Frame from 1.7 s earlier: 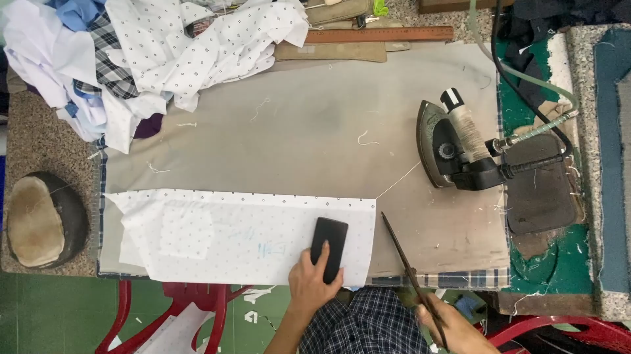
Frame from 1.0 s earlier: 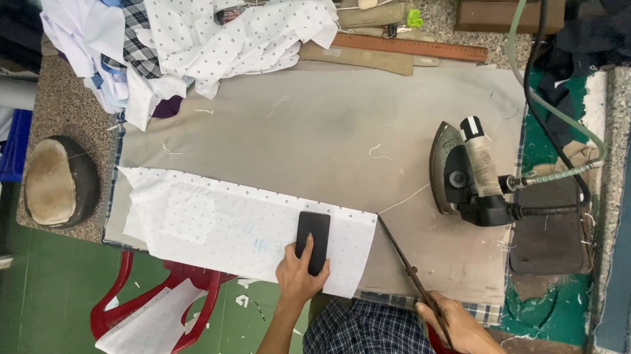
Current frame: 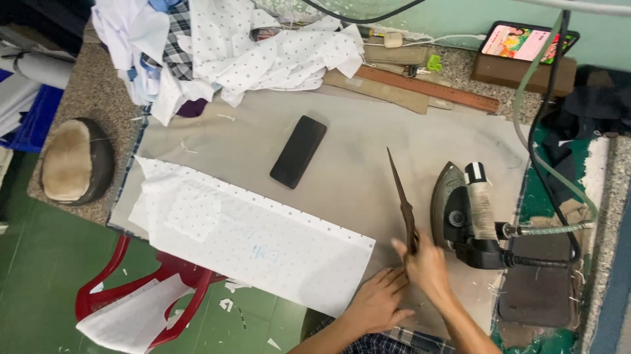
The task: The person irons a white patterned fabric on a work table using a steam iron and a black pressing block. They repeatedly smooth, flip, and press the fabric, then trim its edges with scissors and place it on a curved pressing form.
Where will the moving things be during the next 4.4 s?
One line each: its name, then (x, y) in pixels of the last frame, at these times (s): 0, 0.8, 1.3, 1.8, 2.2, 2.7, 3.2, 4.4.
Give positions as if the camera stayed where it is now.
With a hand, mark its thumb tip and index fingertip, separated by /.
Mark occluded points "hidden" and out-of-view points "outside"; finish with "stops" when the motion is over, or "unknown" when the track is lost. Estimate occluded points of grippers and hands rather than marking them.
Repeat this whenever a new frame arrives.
black rectangular pressing block: (298, 151) (298, 151) (298, 151) (298, 151) (298, 151) (298, 151) (310, 173) (361, 285)
large tailor's scissors: (407, 210) (377, 146) stops
steam iron: (468, 216) (468, 216) (468, 216) (468, 216) (468, 216) (468, 216) (465, 217) (306, 242)
white patterned fabric panel: (252, 236) (252, 236) (253, 238) (281, 240) (297, 245) (283, 243) stops
left hand: (416, 313)/(410, 282) (294, 293)/(294, 277) (225, 250)/(207, 227) (220, 260)/(199, 239) (201, 254)/(180, 237) (259, 203)/(242, 183) (319, 193)/(301, 169) (231, 218)/(213, 200)
right hand: (394, 243)/(409, 234) (368, 299)/(380, 270) (346, 335)/(355, 318) (341, 342)/(353, 307) (352, 337)/(359, 305) (438, 235)/(452, 219) (462, 185)/(493, 192) (299, 246)/(306, 220)

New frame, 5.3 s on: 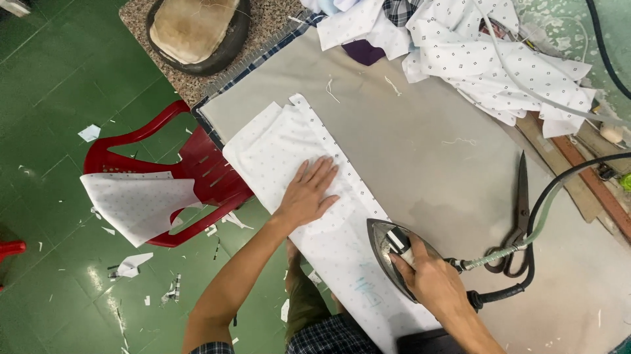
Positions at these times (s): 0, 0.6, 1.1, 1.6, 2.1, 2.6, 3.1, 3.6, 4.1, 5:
steam iron: (404, 258) (417, 272) (408, 258) (369, 199) (339, 157) (351, 176) (377, 259) (374, 272) (351, 243) (344, 232)
left hand: (337, 196)/(336, 166) (306, 153)/(290, 128) (323, 160)/(327, 139) (306, 136)/(307, 111) (299, 130)/(299, 104) (303, 140)/(310, 116) stops
right hand: (394, 259)/(411, 232) (448, 320)/(439, 289) (397, 262)/(414, 239) (350, 199)/(375, 196) (323, 156)/(347, 154) (334, 167)/(353, 175) (362, 253)/(382, 262) (384, 330)/(387, 287) (340, 234)/(362, 228) (335, 221)/(354, 233)

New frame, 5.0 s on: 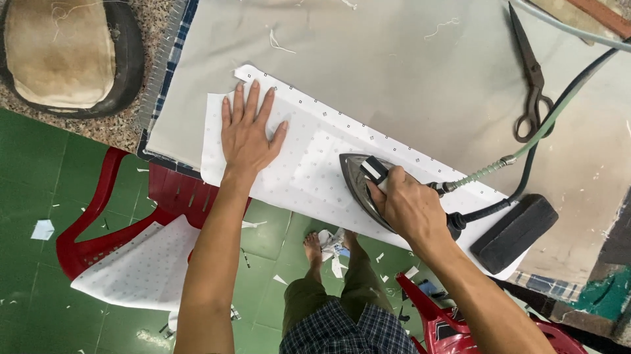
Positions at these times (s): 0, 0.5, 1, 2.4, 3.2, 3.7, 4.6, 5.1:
steam iron: (385, 192) (411, 206) (418, 226) (407, 167) (336, 123) (308, 106) (284, 91) (288, 94)
left hand: (287, 122)/(272, 91) (286, 122)/(272, 90) (286, 123)/(271, 92) (285, 121)/(272, 90) (277, 117)/(270, 89) (263, 107)/(256, 81) (222, 90)/(192, 61) unknown
right hand: (372, 187)/(396, 187) (397, 204)/(416, 206) (409, 230)/(424, 225) (395, 179)/(410, 162) (318, 127)/(342, 115) (292, 107)/(317, 94) (266, 88)/(291, 72) (264, 83)/(289, 71)

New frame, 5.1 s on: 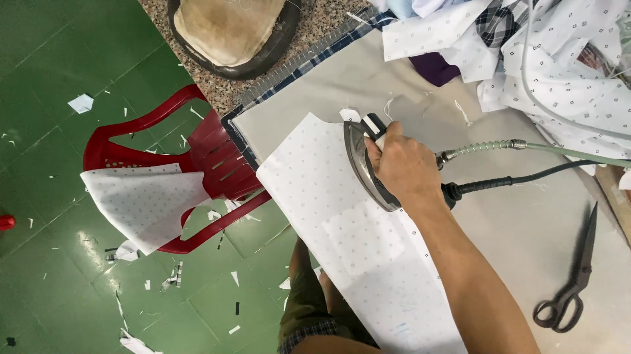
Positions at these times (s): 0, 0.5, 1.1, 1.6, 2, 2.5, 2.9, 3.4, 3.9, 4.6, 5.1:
black rectangular pressing block: hidden (439, 310) (424, 256) (411, 245) (411, 249) (398, 225) (388, 202) (386, 197) (379, 187) (353, 121) (287, 184)
steam iron: (380, 162) (380, 164) (381, 166) (381, 163) (380, 164) (365, 134) (356, 112) (349, 101) (384, 94) (483, 164) (471, 169)
right hand: (367, 142)/(393, 146) (366, 146)/(391, 145) (365, 146)/(391, 146) (365, 147)/(391, 148) (364, 146)/(392, 149) (349, 118)/(378, 118) (337, 96)/(368, 93) (332, 83)/(360, 78) (366, 72)/(394, 72) (503, 204)/(511, 178) (467, 150)/(479, 159)

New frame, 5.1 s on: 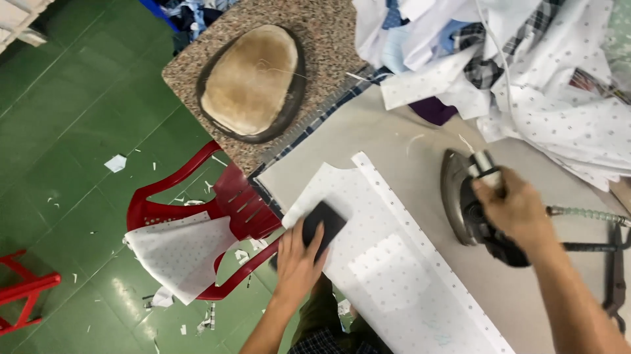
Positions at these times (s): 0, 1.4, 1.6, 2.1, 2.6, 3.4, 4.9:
black rectangular pressing block: (312, 234) (365, 188) (357, 172) (360, 167) (359, 171) (353, 178) (353, 178)
steam iron: (480, 202) (444, 140) (485, 174) (474, 220) (443, 235) (494, 331) (440, 295)
left hand: (327, 246)/(320, 224) (376, 211)/(386, 188) (371, 192)/(378, 168) (376, 185)/(380, 163) (379, 191)/(380, 174) outside (395, 261)/(392, 223)
right hand: (474, 185)/(487, 191) (429, 118)/(456, 112) (480, 150)/(505, 150) (456, 217)/(470, 201) (420, 229)/(440, 227) (479, 327)/(499, 318) (425, 291)/(438, 270)

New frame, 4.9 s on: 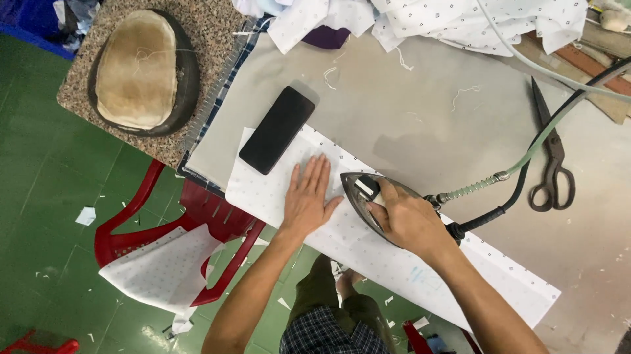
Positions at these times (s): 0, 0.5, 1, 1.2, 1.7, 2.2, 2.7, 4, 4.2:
black rectangular pressing block: (277, 130) (278, 129) (276, 128) (276, 128) (276, 128) (292, 134) (373, 197) (276, 161) (277, 162)
steam iron: (385, 205) (372, 195) (393, 212) (395, 217) (401, 226) (431, 260) (476, 290) (362, 235) (378, 240)
left hand: (343, 193)/(327, 158) (314, 150)/(280, 116) (316, 150)/(280, 108) (315, 150)/(280, 108) (315, 150)/(280, 108) (312, 152)/(307, 123) (371, 215)/(396, 201) (293, 175)/(282, 148) (294, 177)/(285, 149)
right hand: (368, 205)/(378, 183) (356, 201)/(378, 195) (376, 213)/(396, 215) (379, 217)/(400, 220) (384, 224)/(405, 226) (417, 267)/(437, 263) (493, 346)/(507, 322) (333, 252)/(343, 226) (348, 247)/(370, 245)

